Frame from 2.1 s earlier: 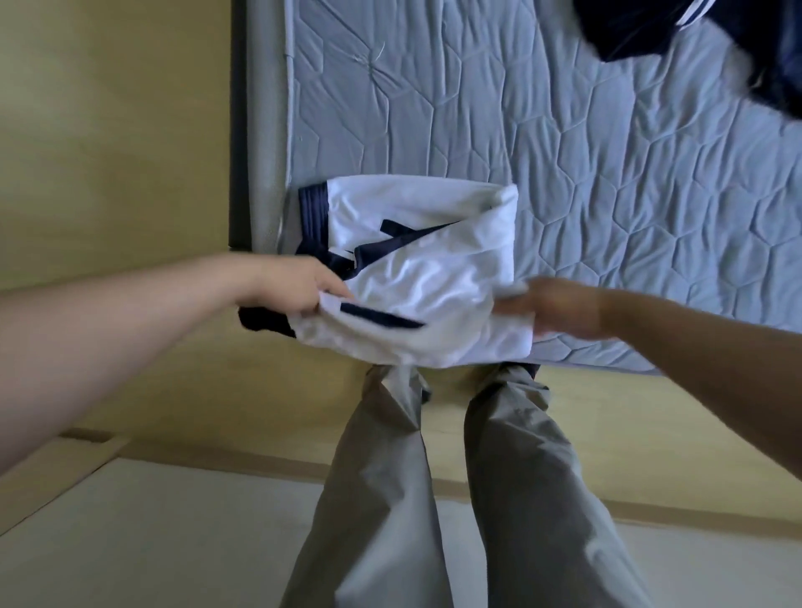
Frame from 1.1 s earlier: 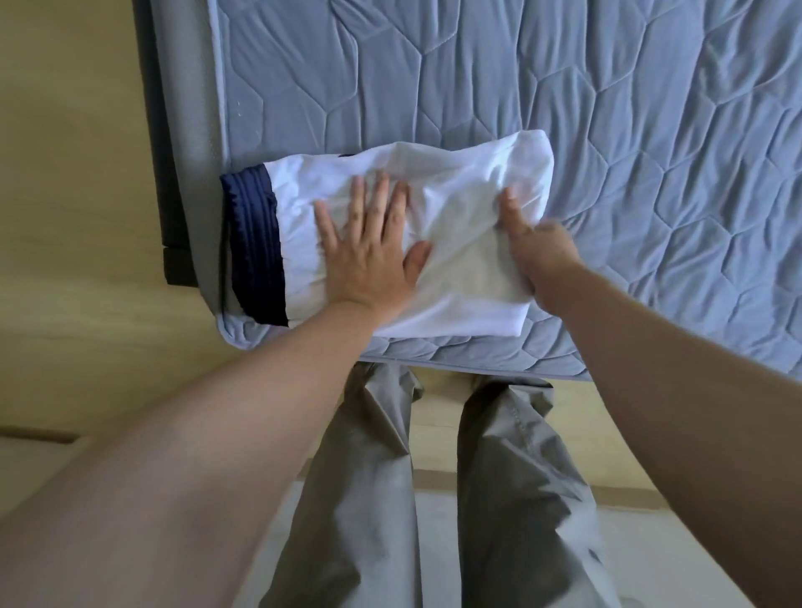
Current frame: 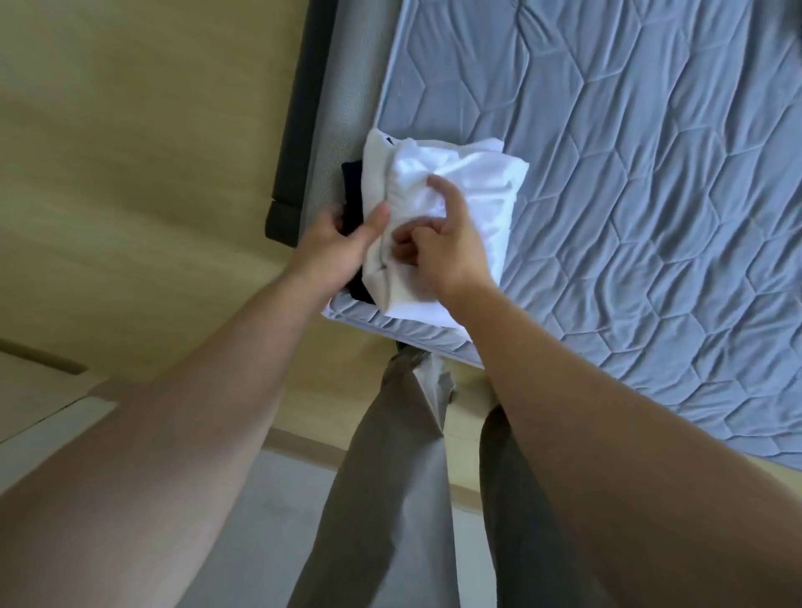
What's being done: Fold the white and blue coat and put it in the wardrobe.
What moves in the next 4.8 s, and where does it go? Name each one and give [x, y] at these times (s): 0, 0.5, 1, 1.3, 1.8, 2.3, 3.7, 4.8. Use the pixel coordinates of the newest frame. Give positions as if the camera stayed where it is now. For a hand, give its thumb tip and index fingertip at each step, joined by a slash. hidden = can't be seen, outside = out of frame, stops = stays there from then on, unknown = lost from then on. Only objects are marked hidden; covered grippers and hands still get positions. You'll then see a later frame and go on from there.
white and blue coat: [436, 228] [434, 231] [425, 239] [426, 247] [414, 307] hidden hidden hidden
left hand: [395, 207]/[372, 223] [421, 247]/[346, 205] [377, 242]/[364, 209] [404, 243]/[356, 218] [401, 321]/[363, 307] unknown
right hand: [420, 237]/[426, 185] [450, 209]/[473, 148] [384, 189]/[371, 134] [397, 216]/[351, 180] [447, 256]/[412, 224] unknown

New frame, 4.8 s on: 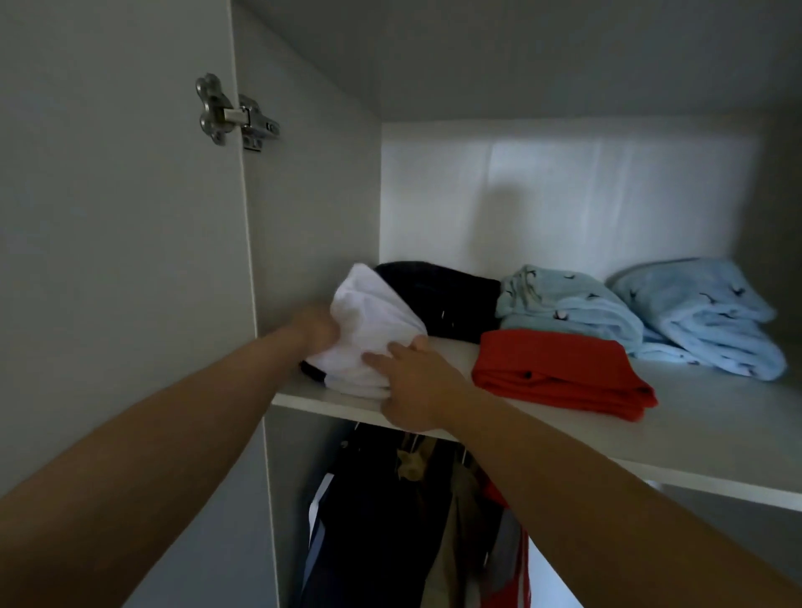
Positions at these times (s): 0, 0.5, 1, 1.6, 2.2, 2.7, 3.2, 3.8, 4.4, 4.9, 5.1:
white and blue coat: [366, 332] [368, 350] [367, 350] [353, 336] [355, 336] [367, 347] [365, 347] [360, 358] [350, 341] [351, 348] [351, 348]
folded red garment: [561, 371] [561, 371] [561, 371] [561, 371] [561, 371] [561, 371] [561, 371] [561, 371] [561, 371] [536, 365] [504, 363]
left hand: [335, 323]/[326, 318] [376, 321]/[367, 311] [371, 317]/[366, 299] [405, 376]/[393, 322] [389, 385]/[385, 329] [345, 323]/[338, 320] [331, 339]/[323, 313] [355, 338]/[333, 341] [429, 330]/[421, 322] [496, 378]/[498, 370] [467, 372]/[464, 374]
right hand: [383, 399]/[367, 349] [388, 364]/[387, 349] [403, 349]/[401, 339] [420, 340]/[415, 350] [425, 315]/[423, 322] [361, 282]/[368, 297] [374, 270]/[379, 275] [355, 310]/[366, 321] [467, 300]/[482, 314] [542, 390]/[543, 390] [519, 388]/[517, 382]

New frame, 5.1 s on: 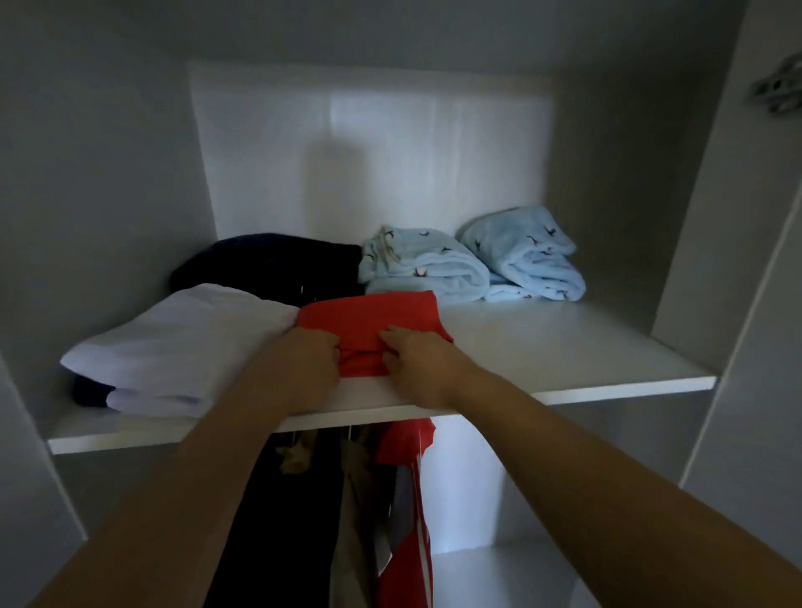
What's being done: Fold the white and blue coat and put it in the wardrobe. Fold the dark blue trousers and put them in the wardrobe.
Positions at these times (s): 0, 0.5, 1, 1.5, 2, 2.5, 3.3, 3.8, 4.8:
folded red garment: [370, 331] [466, 388] hidden hidden hidden hidden hidden hidden hidden
left hand: [333, 348]/[332, 350] outside unknown
right hand: [389, 353]/[387, 347] outside unknown

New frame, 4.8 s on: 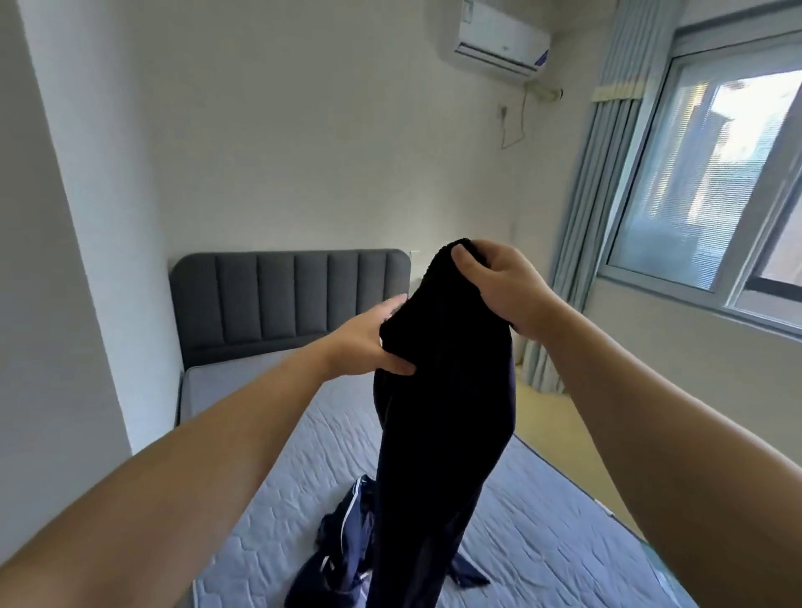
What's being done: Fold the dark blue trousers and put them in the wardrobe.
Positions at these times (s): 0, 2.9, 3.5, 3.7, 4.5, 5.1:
dark blue trousers with white stripes: [441, 420] [587, 428] [588, 431] [600, 435] [720, 433] [604, 435]
left hand: [414, 373]/[415, 297] [710, 254]/[665, 248] [690, 277]/[676, 274] [682, 280]/[667, 273] [737, 270]/[742, 261] [595, 395]/[594, 381]
right hand: [455, 246]/[446, 263] [706, 263]/[710, 250] [727, 325]/[747, 323] [721, 317]/[746, 303] outside [643, 407]/[647, 371]

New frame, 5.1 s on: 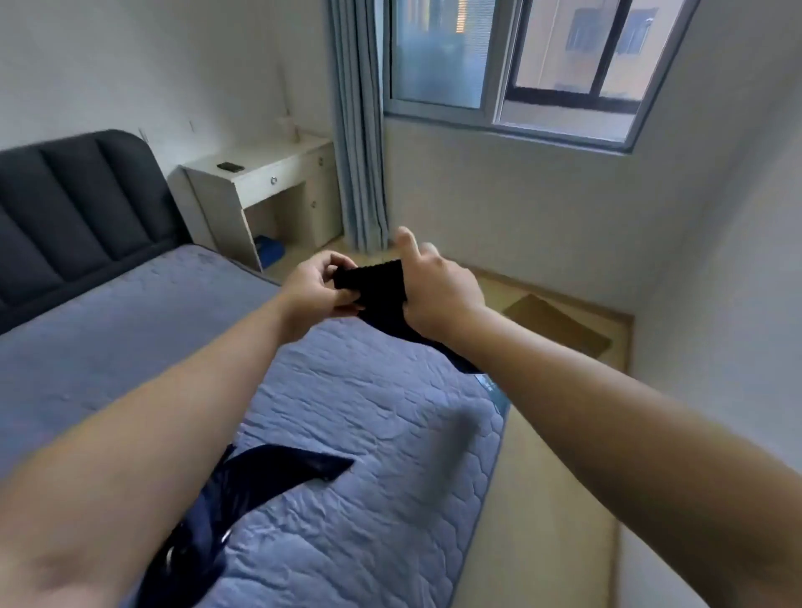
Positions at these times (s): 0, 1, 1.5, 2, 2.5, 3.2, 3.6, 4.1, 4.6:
dark blue trousers with white stripes: [399, 311] outside outside [370, 595] [377, 596] outside outside outside outside
left hand: [358, 293]/[352, 275] outside outside [361, 531]/[366, 524] [372, 528]/[369, 512] [376, 599]/[343, 564] outside outside outside
right hand: [409, 292]/[404, 244] outside outside [388, 546]/[394, 539] [389, 550]/[394, 533] [361, 555]/[368, 546] outside outside outside

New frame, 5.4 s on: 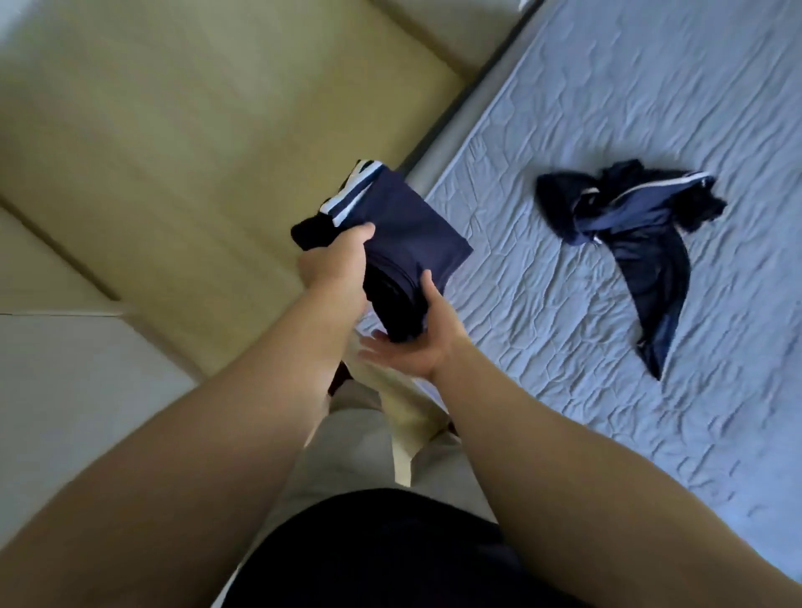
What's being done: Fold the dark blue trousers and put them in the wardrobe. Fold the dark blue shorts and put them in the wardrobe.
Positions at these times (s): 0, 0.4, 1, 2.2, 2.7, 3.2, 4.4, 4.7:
dark blue trousers with white stripes: [391, 244] [110, 136] outside hidden hidden hidden hidden hidden
left hand: [372, 226]/[347, 240] [25, 82]/[37, 153] outside unknown
right hand: [415, 266]/[380, 309] [128, 121]/[165, 140] outside unknown

